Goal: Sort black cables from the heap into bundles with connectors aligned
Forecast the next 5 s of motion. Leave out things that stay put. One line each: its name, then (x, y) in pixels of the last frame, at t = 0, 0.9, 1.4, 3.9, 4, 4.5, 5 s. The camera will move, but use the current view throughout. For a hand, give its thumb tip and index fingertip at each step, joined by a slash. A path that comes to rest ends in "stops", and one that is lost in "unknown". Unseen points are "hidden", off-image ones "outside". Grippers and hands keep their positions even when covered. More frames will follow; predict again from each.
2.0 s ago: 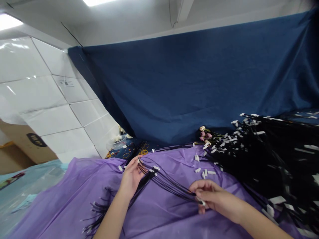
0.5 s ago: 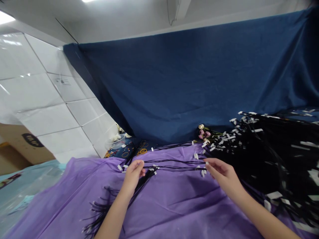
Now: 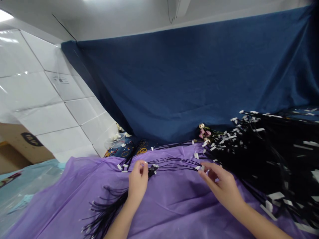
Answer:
black multi-wire cable with white connectors: (173, 163) (180, 155) (179, 155) hidden hidden hidden hidden
right hand: (200, 172)/(199, 166) (196, 185)/(188, 179) (201, 175)/(198, 167) (275, 146)/(294, 137) (268, 146)/(283, 138) (218, 158)/(217, 150) (241, 153)/(247, 149)

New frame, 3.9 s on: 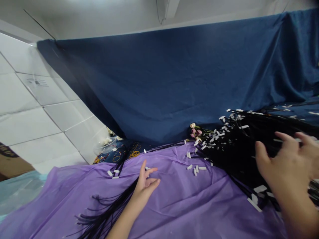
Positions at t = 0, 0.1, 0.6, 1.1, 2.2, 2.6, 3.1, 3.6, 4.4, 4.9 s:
bundle of black cables with aligned white connectors: (117, 204) (117, 204) (117, 204) (117, 204) (103, 218) (104, 216) (101, 208) (105, 204) (109, 200) (107, 200)
left hand: (158, 177)/(145, 160) (158, 177)/(145, 161) (159, 178)/(148, 162) (159, 179)/(151, 164) (136, 183)/(137, 179) (134, 182)/(135, 177) (127, 174)/(130, 166) (129, 177)/(136, 168) (140, 179)/(140, 174) (138, 171)/(136, 165)
right hand: (257, 142)/(273, 133) (251, 143)/(264, 135) (208, 158)/(207, 149) (228, 151)/(233, 147) (193, 163)/(190, 156) (200, 159)/(197, 154) (212, 154)/(208, 150) (192, 172)/(189, 163) (186, 177)/(176, 169) (187, 175)/(180, 169)

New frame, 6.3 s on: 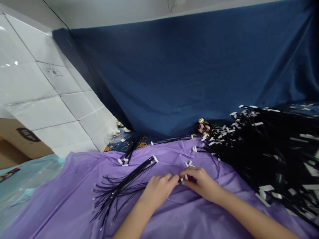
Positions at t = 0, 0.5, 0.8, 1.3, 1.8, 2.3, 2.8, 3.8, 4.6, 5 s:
black multi-wire cable with white connector: (145, 187) (154, 179) (155, 175) (165, 168) (167, 164) (170, 160) (170, 155) (174, 145) (177, 149) (178, 149)
left hand: (175, 184)/(176, 180) (171, 176)/(167, 176) (167, 173)/(163, 175) (163, 170)/(159, 172) (160, 169)/(158, 168) (159, 167)/(159, 167) (155, 165)/(156, 163) (168, 166)/(170, 167) (178, 175)/(180, 173) (175, 172)/(177, 172)
right hand: (183, 182)/(180, 180) (189, 171)/(185, 171) (195, 163)/(191, 163) (204, 155)/(199, 154) (209, 151)/(204, 151) (211, 150)/(207, 149) (209, 152)/(204, 151) (187, 175)/(186, 172) (184, 182)/(179, 180) (190, 182)/(176, 170)

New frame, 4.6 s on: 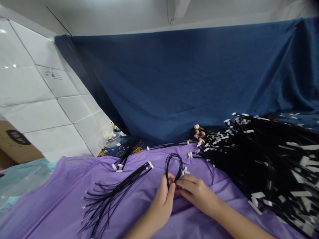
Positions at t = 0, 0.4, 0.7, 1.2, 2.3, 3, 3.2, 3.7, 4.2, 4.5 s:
black multi-wire cable with white connector: (173, 155) (174, 155) (178, 157) (186, 164) (191, 164) (192, 164) (192, 164) (194, 162) (196, 161) (199, 162)
left hand: (173, 182)/(176, 179) (170, 179)/(173, 179) (172, 182)/(175, 180) (176, 187)/(179, 185) (172, 186)/(167, 167) (172, 184)/(163, 164) (172, 183)/(162, 164) (171, 183)/(161, 164) (170, 180)/(159, 162) (170, 181)/(163, 164)
right hand: (179, 189)/(173, 187) (185, 189)/(171, 176) (188, 186)/(175, 169) (183, 189)/(173, 179) (188, 192)/(179, 176) (188, 191)/(179, 176) (189, 191)/(179, 176) (189, 190)/(180, 175) (188, 188)/(180, 171) (188, 187)/(181, 170)

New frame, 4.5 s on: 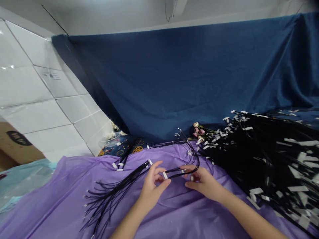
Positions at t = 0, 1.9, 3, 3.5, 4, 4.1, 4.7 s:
black multi-wire cable with white connector: (197, 159) (207, 168) stops
small white plastic connector: (192, 178) (194, 169) hidden hidden hidden hidden hidden
left hand: (170, 179)/(162, 163) (172, 184)/(172, 175) (174, 187)/(173, 175) (172, 185)/(172, 175) (173, 187)/(174, 177) (173, 187)/(174, 177) (172, 183)/(170, 173)
right hand: (187, 185)/(181, 168) (187, 169)/(187, 163) unknown

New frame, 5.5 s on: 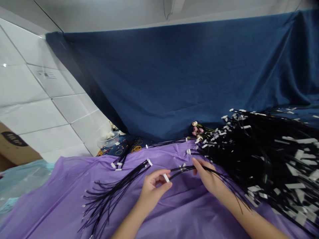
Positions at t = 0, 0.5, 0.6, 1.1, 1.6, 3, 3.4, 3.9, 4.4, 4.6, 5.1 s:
black multi-wire cable with white connector: (204, 168) (201, 165) (201, 165) (201, 166) (197, 165) (195, 164) (191, 166) (189, 168) stops
small white plastic connector: hidden hidden hidden (204, 174) (205, 174) (210, 169) hidden hidden hidden hidden hidden
left hand: (172, 184)/(170, 173) (172, 180)/(170, 167) (172, 180)/(170, 168) (171, 180)/(171, 170) (166, 175)/(167, 167) (165, 174)/(166, 168) (161, 168)/(164, 169) (161, 167)/(162, 172) (158, 165)/(159, 170) stops
right hand: (192, 159)/(196, 174) (196, 154)/(196, 167) (196, 154)/(196, 166) (196, 153)/(195, 166) (199, 153)/(194, 168) (212, 149)/(201, 156) (206, 153)/(200, 160) (202, 153)/(199, 162) (197, 158)/(193, 162) (198, 157)/(194, 161) (201, 155)/(199, 154)

